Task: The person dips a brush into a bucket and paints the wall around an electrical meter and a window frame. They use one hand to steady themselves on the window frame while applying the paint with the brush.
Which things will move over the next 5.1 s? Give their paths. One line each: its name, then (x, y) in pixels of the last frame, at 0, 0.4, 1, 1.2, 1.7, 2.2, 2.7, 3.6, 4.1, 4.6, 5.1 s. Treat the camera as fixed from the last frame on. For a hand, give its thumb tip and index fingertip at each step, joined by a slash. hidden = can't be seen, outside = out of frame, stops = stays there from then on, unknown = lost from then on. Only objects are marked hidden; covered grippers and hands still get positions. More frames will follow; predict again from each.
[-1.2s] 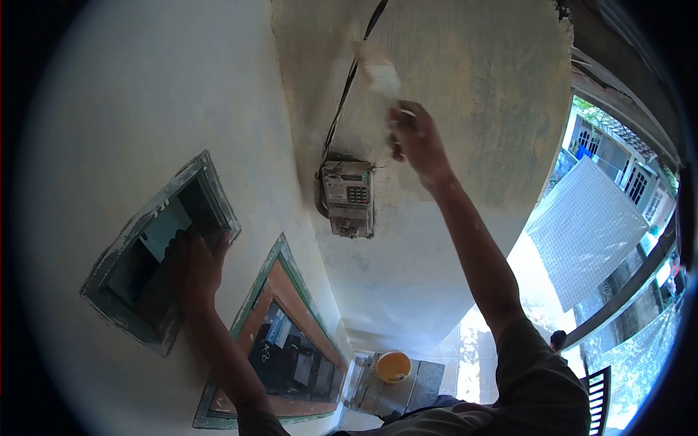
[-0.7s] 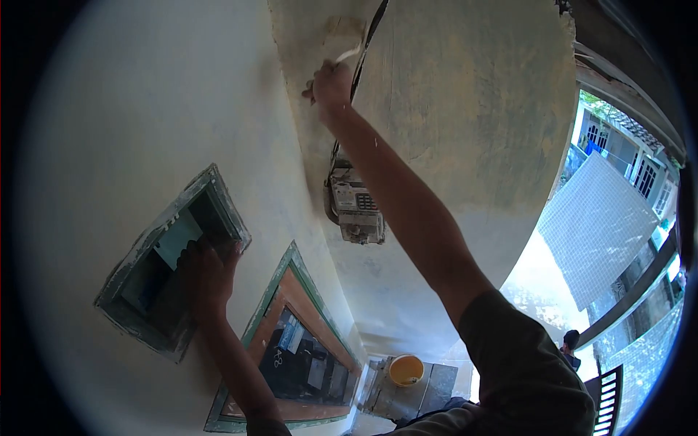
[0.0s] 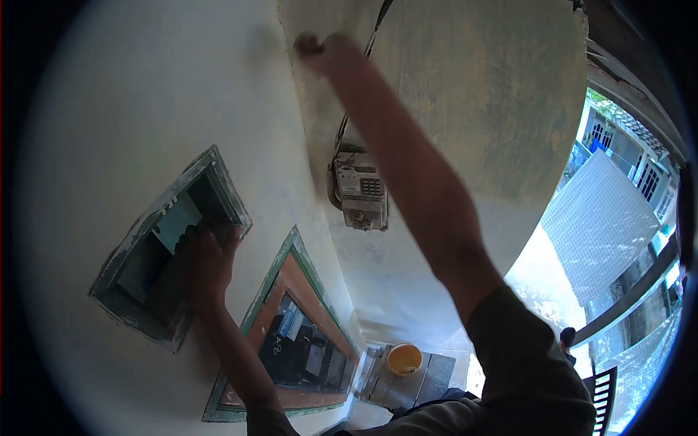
wide paint brush: hidden hidden (428, 84) (411, 75) (377, 69) (371, 75) (364, 148) (364, 60) (361, 72) (418, 58) (343, 54)
right hand: (323, 43)/(316, 40) outside/(339, 0) (449, 102)/(451, 98) (426, 105)/(426, 98) (378, 94)/(381, 86) (364, 97)/(361, 111) (363, 165)/(355, 177) (371, 81)/(372, 93) (367, 94)/(371, 108) (438, 92)/(435, 91) (339, 92)/(336, 93)

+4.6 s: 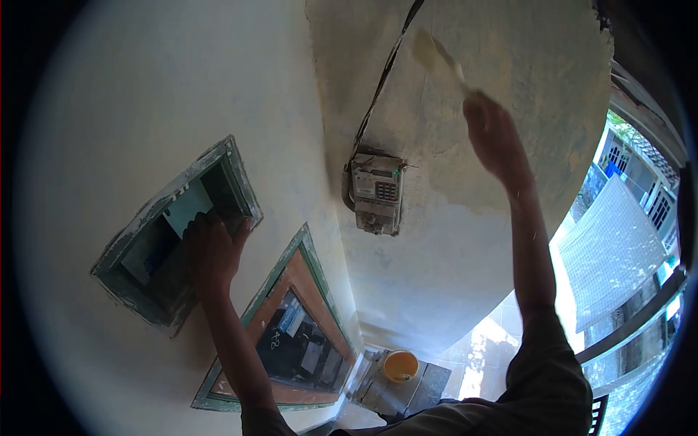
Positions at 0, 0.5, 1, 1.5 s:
wide paint brush: (445, 65) (369, 55) (357, 61) hidden
right hand: (462, 102)/(460, 100) (362, 92)/(359, 94) (356, 53)/(354, 47) outside

